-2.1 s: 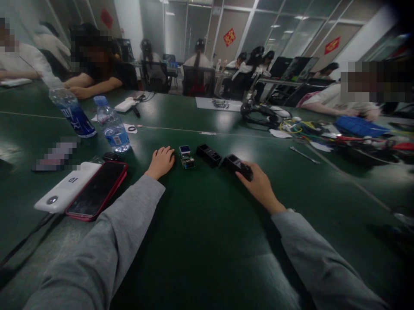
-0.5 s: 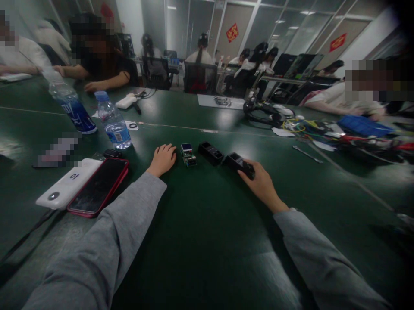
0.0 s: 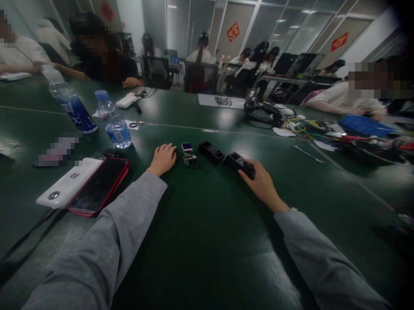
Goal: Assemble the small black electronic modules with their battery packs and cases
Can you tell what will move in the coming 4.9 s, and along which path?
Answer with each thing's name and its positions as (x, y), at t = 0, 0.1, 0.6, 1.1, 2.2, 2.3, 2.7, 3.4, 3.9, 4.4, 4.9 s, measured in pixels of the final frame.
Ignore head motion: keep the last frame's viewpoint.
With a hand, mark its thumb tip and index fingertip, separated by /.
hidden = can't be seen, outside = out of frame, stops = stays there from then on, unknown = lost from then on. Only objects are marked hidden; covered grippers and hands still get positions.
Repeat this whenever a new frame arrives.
black rectangular electronic module: (212, 152) (212, 152) (212, 152) (212, 152) (212, 152) (212, 152) (212, 152) (212, 152) (212, 152) (213, 158) (213, 162)
right hand: (240, 171)/(245, 161) (240, 171)/(245, 161) (240, 171)/(245, 161) (240, 171)/(245, 161) (240, 171)/(245, 161) (240, 171)/(244, 161) (241, 171)/(245, 160) (243, 169)/(244, 159) (209, 177)/(205, 164) (216, 173)/(211, 170) (215, 172)/(214, 159)

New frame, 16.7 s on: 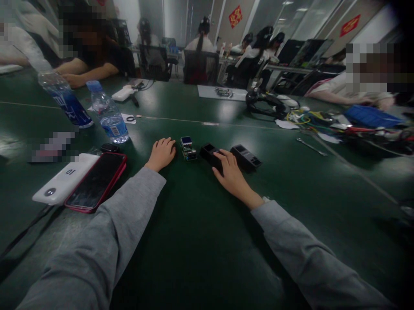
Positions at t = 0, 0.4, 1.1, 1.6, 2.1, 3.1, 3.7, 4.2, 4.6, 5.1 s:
right hand: (215, 168)/(214, 153) (215, 168)/(214, 154) (216, 168)/(214, 154) (216, 168)/(214, 153) (216, 168)/(214, 153) (215, 168)/(214, 153) (215, 168)/(214, 153) (218, 165)/(219, 152) (234, 156)/(235, 146) (249, 160)/(258, 147)

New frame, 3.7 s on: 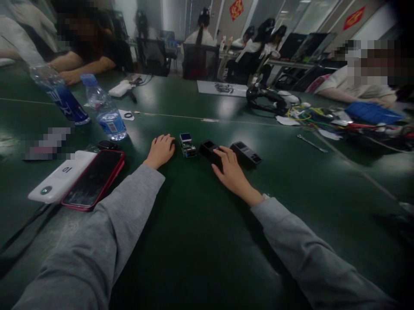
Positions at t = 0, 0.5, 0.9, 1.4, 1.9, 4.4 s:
right hand: (215, 165)/(214, 150) (217, 162)/(219, 149) (234, 153)/(235, 143) (249, 157)/(258, 144) (248, 155)/(255, 142) unknown

